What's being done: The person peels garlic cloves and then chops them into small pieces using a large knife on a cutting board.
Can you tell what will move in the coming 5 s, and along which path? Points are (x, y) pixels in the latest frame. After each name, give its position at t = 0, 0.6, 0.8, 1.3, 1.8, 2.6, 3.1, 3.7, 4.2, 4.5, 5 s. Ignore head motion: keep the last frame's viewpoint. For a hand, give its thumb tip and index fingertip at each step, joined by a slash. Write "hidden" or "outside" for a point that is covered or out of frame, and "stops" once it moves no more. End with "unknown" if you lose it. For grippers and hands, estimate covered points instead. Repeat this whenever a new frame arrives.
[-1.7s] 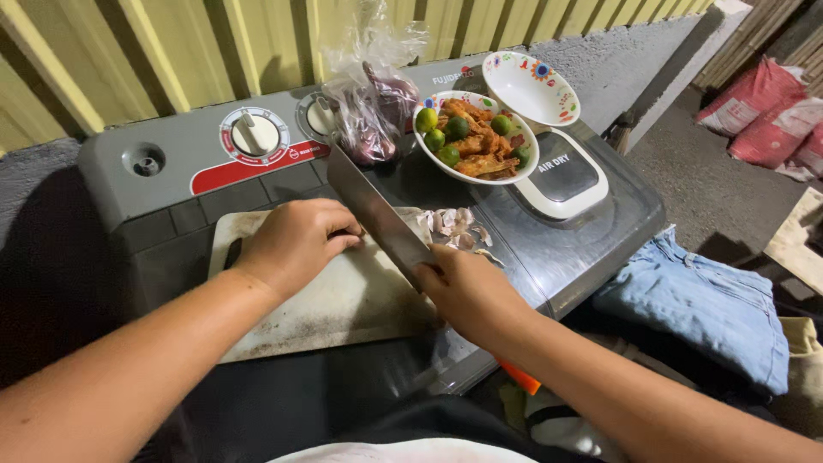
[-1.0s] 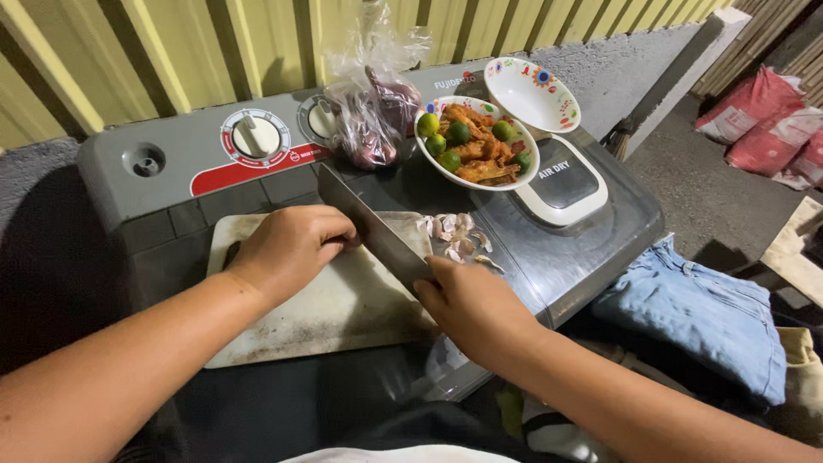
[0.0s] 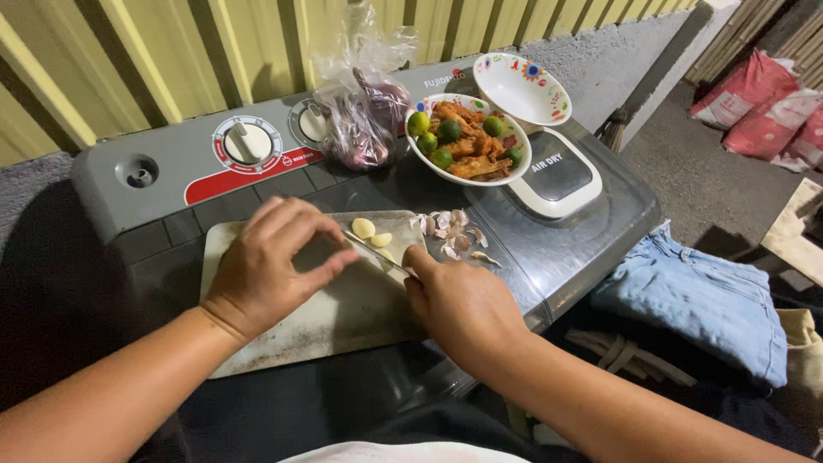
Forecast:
cleaver with orange handle: (379, 255) (369, 270) (350, 264) (404, 224) (397, 226) (393, 238) (385, 246) (384, 243) (385, 250) (380, 246) (375, 245)
left hand: (349, 260)/(334, 242) (367, 223)/(353, 256) (351, 166)/(355, 216) (341, 256)/(331, 220) (378, 250)/(362, 228) (354, 274)/(348, 247) (347, 263)/(347, 245) (360, 268)/(353, 244) (354, 266)/(352, 252) (350, 262)/(352, 252) (350, 261)/(352, 249)
right hand: (412, 285)/(417, 271) (403, 301)/(408, 274) (404, 309)/(403, 277) (433, 283)/(429, 264) (420, 276)/(415, 281) (424, 289)/(422, 279) (426, 290)/(431, 289) (418, 287)/(422, 294) (423, 293)/(429, 303) (426, 289)/(436, 287) (417, 288)/(424, 276)

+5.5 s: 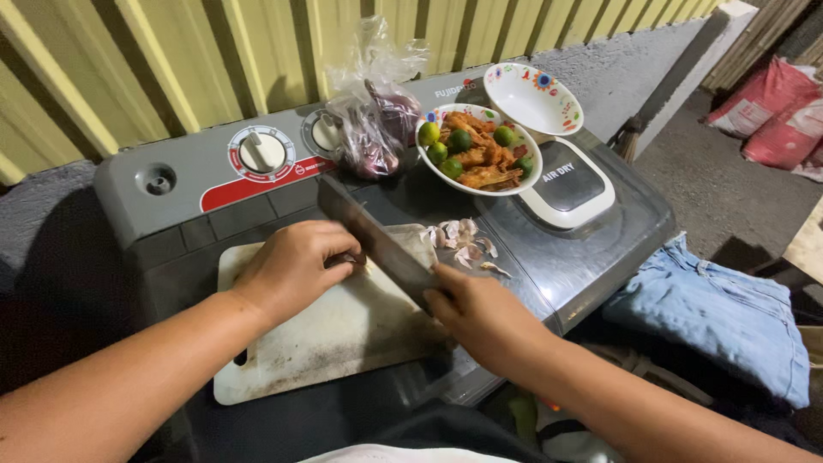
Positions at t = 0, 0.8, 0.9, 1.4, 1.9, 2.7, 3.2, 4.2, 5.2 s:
cleaver with orange handle: (383, 248) (382, 251) (378, 247) (370, 246) (376, 255) (364, 253) (377, 250) (374, 256) (366, 251)
peeled garlic clove: (366, 265) (365, 267) (366, 268) (368, 272) (370, 276) (348, 274) (362, 267) (361, 271) hidden
left hand: (351, 268)/(353, 257) (361, 270)/(362, 259) (361, 270)/(362, 261) (354, 275)/(357, 264) (355, 284)/(359, 267) (350, 283)/(348, 268) (356, 279)/(349, 259) (352, 274)/(354, 262) (343, 285)/(347, 272)
right hand: (431, 300)/(430, 283) (422, 305)/(432, 303) (410, 296)/(421, 292) (405, 294)/(412, 280) (423, 311)/(429, 303) (409, 303)/(414, 291) (419, 301)/(424, 285) (419, 311)/(426, 303) (410, 300)/(413, 286)

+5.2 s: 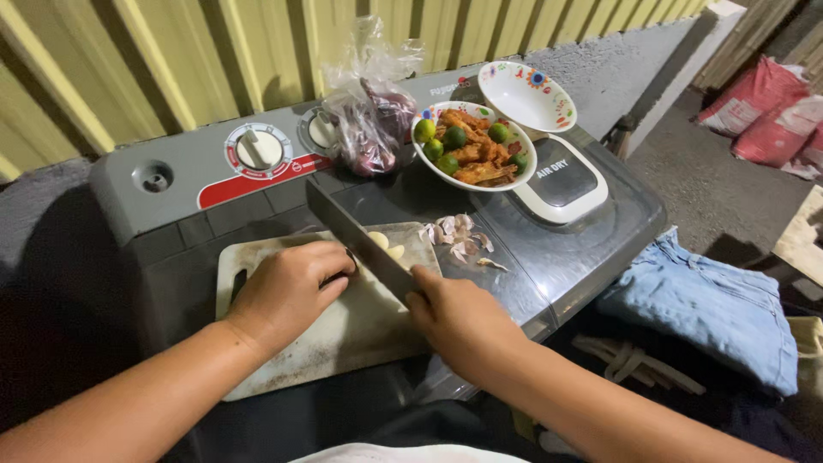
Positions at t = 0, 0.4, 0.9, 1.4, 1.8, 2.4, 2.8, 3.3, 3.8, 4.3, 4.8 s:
cleaver with orange handle: (366, 248) (367, 253) (364, 261) (374, 244) (382, 281) (376, 292) (378, 275) (391, 250) (382, 252) (368, 257) (368, 257)
peeled garlic clove: hidden hidden (397, 267) (397, 267) (397, 267) (399, 261) (330, 171) (333, 266) (336, 266) (345, 265) (346, 264)
left hand: (344, 282)/(348, 269) (335, 284)/(351, 271) (327, 280)/(341, 269) (335, 256)/(329, 234) (371, 250)/(355, 254) (391, 270)/(394, 252) (331, 188)/(333, 168) (331, 267)/(330, 255) (336, 277)/(341, 251) (332, 267)/(341, 257) (333, 270)/(339, 261)
right hand: (411, 296)/(414, 283) (411, 302)/(418, 292) (411, 310)/(417, 305) (418, 296)/(429, 294) (423, 315)/(431, 282) (416, 330)/(430, 292) (428, 323)/(429, 290) (427, 305)/(436, 291) (421, 307)/(430, 289) (420, 297)/(429, 296) (416, 297)/(421, 293)

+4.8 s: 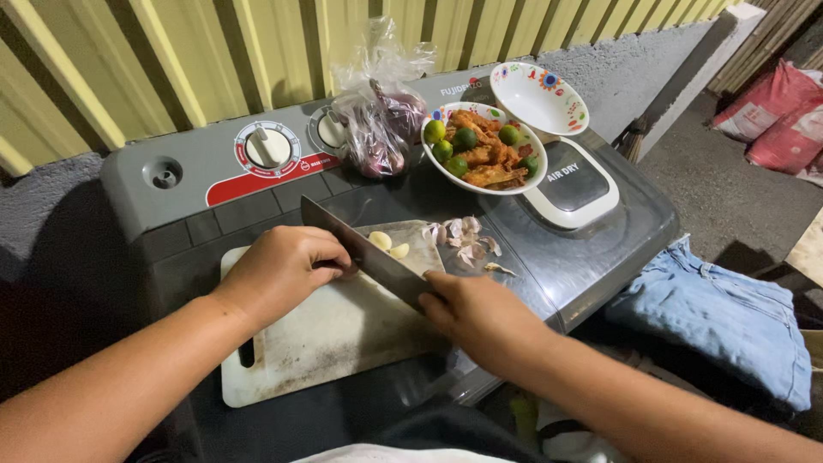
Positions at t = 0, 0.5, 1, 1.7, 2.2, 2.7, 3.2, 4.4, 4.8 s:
cleaver with orange handle: (374, 261) (391, 252) (386, 260) (376, 265) (377, 261) (384, 265) (380, 269) (388, 261) (434, 238)
peeled garlic clove: (352, 268) (362, 274) (365, 273) (363, 275) (365, 272) (365, 273) (358, 268) (367, 268) (404, 269)
left hand: (340, 273)/(345, 264) (353, 284)/(357, 262) (364, 285)/(358, 262) (355, 285)/(352, 274) (351, 279)/(351, 264) (352, 285)/(351, 271) (346, 278)/(346, 265) (352, 273)/(343, 260) (414, 262)/(402, 248)
right hand: (422, 302)/(428, 298) (438, 301)/(444, 307) (428, 307)/(437, 308) (416, 308)/(424, 308) (423, 310)/(427, 303) (429, 317)/(444, 325) (426, 319)/(430, 312) (436, 316)/(441, 315) (476, 295)/(475, 295)

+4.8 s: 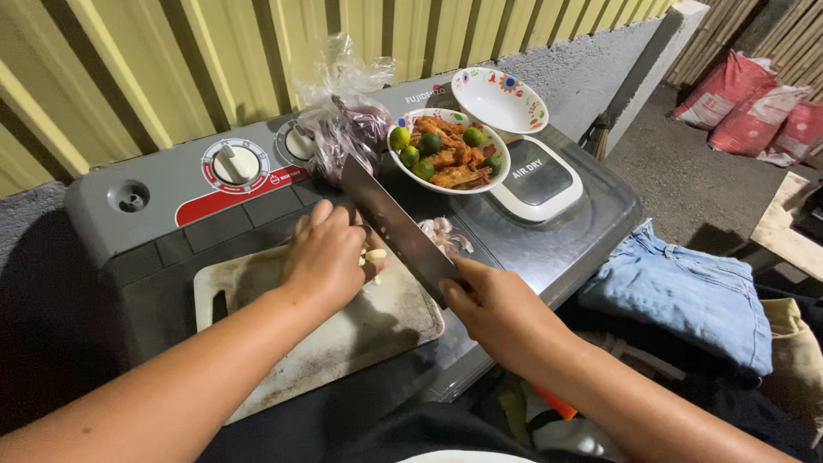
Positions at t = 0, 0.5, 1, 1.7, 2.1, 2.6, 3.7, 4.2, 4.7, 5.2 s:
cleaver with orange handle: (401, 237) (353, 274) (366, 265) (367, 267) (355, 263) (358, 268) (360, 275) (380, 246) (375, 254) (354, 281)
peeled garlic clove: (374, 255) (292, 243) (333, 267) (340, 274) (340, 274) (341, 272) (338, 274) (349, 272) (340, 273) (324, 285)
left hand: (386, 263)/(373, 250) (301, 251)/(293, 239) (326, 282)/(327, 267) (328, 283)/(334, 261) (333, 284)/(333, 272) (330, 283)/(331, 272) (331, 289)/(332, 274) (334, 294)/(339, 263) (327, 269)/(332, 257) (311, 297)/(314, 282)
right hand: (444, 288)/(445, 289) (399, 317)/(407, 317) (410, 309)/(421, 317) (410, 311)/(416, 308) (396, 307)/(405, 305) (397, 317)/(403, 307) (402, 324)/(406, 312) (426, 307)/(432, 299) (418, 314)/(430, 317) (403, 328)/(408, 319)

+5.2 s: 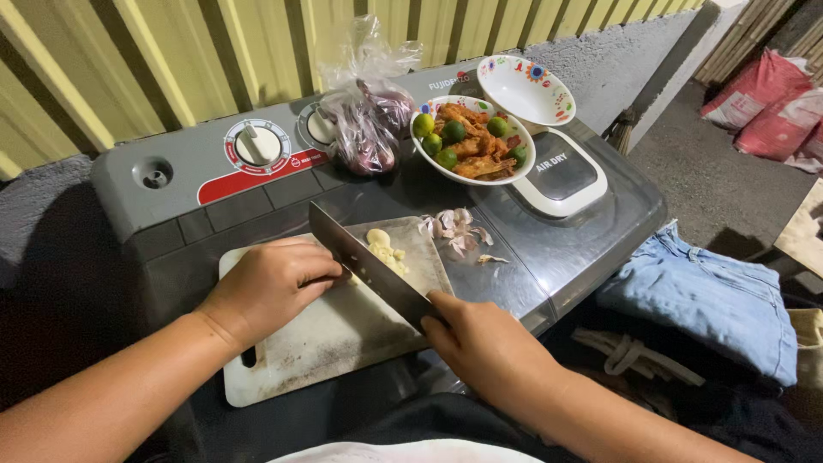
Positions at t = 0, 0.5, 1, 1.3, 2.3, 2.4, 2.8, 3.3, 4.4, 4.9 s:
cleaver with orange handle: (375, 271) (371, 269) (386, 266) (381, 271) (367, 274) (363, 272) (376, 272) (388, 251) (402, 262) (368, 264)
left hand: (331, 285)/(334, 270) (334, 287)/(334, 268) (338, 287)/(340, 273) (340, 286)/(341, 265) (338, 289)/(336, 273) (340, 290)/(336, 274) (345, 291)/(341, 271) (345, 275)/(342, 260) (352, 279)/(346, 254) (346, 281)/(343, 272)
right hand: (425, 322)/(429, 313) (426, 323)/(424, 305) (438, 322)/(438, 313) (430, 325)/(429, 305) (416, 327)/(425, 322) (411, 322)/(414, 309) (427, 328)/(430, 320) (438, 310)/(440, 303) (443, 321)/(449, 321) (413, 319)/(420, 316)

